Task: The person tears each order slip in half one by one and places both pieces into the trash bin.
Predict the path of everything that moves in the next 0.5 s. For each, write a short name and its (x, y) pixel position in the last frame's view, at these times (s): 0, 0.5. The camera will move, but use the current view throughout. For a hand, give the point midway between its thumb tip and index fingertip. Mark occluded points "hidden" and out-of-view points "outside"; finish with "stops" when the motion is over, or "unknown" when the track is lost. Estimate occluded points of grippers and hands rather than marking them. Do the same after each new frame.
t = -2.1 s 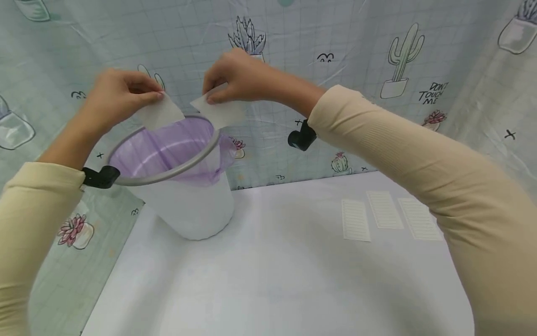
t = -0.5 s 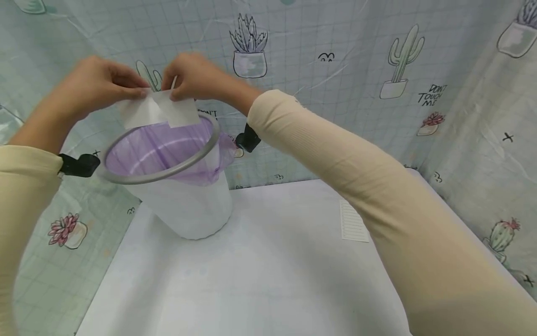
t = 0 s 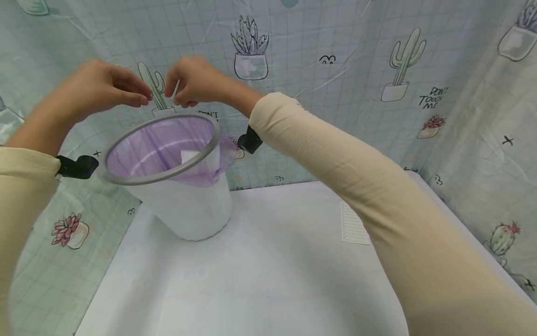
left hand: (144, 98) (169, 103)
right hand: (168, 99) (186, 92)

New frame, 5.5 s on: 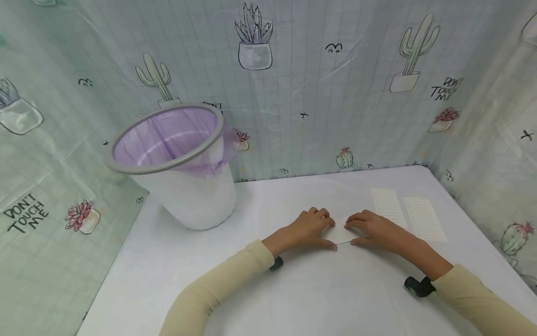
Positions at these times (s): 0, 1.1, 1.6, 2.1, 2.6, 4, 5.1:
white paper order slip: (341, 231) (342, 228) (341, 228) (341, 227) (341, 225) (337, 226) (328, 220)
left hand: (335, 238) (337, 236) (335, 235) (334, 236) (334, 233) (333, 222) (324, 209)
right hand: (348, 237) (348, 235) (348, 236) (350, 235) (350, 232) (341, 225) (334, 212)

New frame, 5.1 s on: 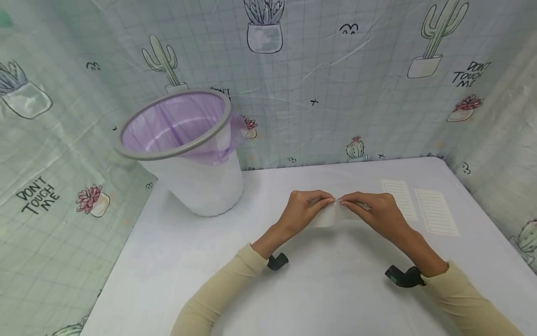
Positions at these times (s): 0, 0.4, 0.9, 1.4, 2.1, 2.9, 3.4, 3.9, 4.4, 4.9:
white paper order slip: (336, 212) (335, 212) (337, 208) (338, 208) (326, 206) (293, 192) (288, 192) (274, 191) (264, 192) (260, 186)
torn half of white order slip: hidden hidden hidden hidden (361, 213) (396, 198) (395, 197) (398, 199) (405, 202) (387, 193)
left hand: (332, 201) (332, 200) (333, 197) (336, 196) (323, 189) (289, 178) (284, 181) (273, 181) (262, 184) (257, 179)
right hand: (343, 204) (342, 203) (345, 199) (348, 199) (361, 197) (383, 191) (389, 191) (396, 196) (401, 202) (386, 189)

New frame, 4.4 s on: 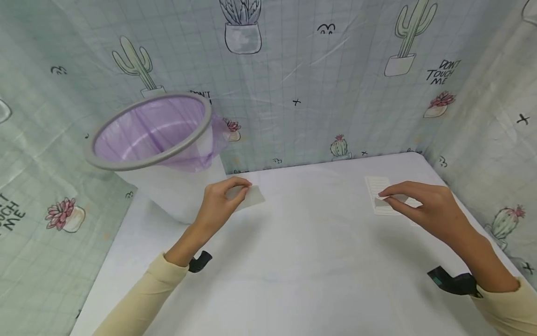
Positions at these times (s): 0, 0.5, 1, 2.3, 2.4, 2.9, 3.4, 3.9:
white paper order slip: (249, 197) (245, 191) (244, 189) (217, 179) (216, 178) (209, 175) (207, 174) hidden
torn half of white order slip: (388, 201) (371, 193) (363, 194) (348, 188) (347, 188) (346, 201) (339, 198) hidden
left hand: (247, 188) (242, 184) (240, 182) (214, 169) (213, 168) (209, 167) (206, 162) unknown
right hand: (384, 201) (370, 189) (360, 187) (344, 178) (342, 178) (337, 196) (331, 199) unknown

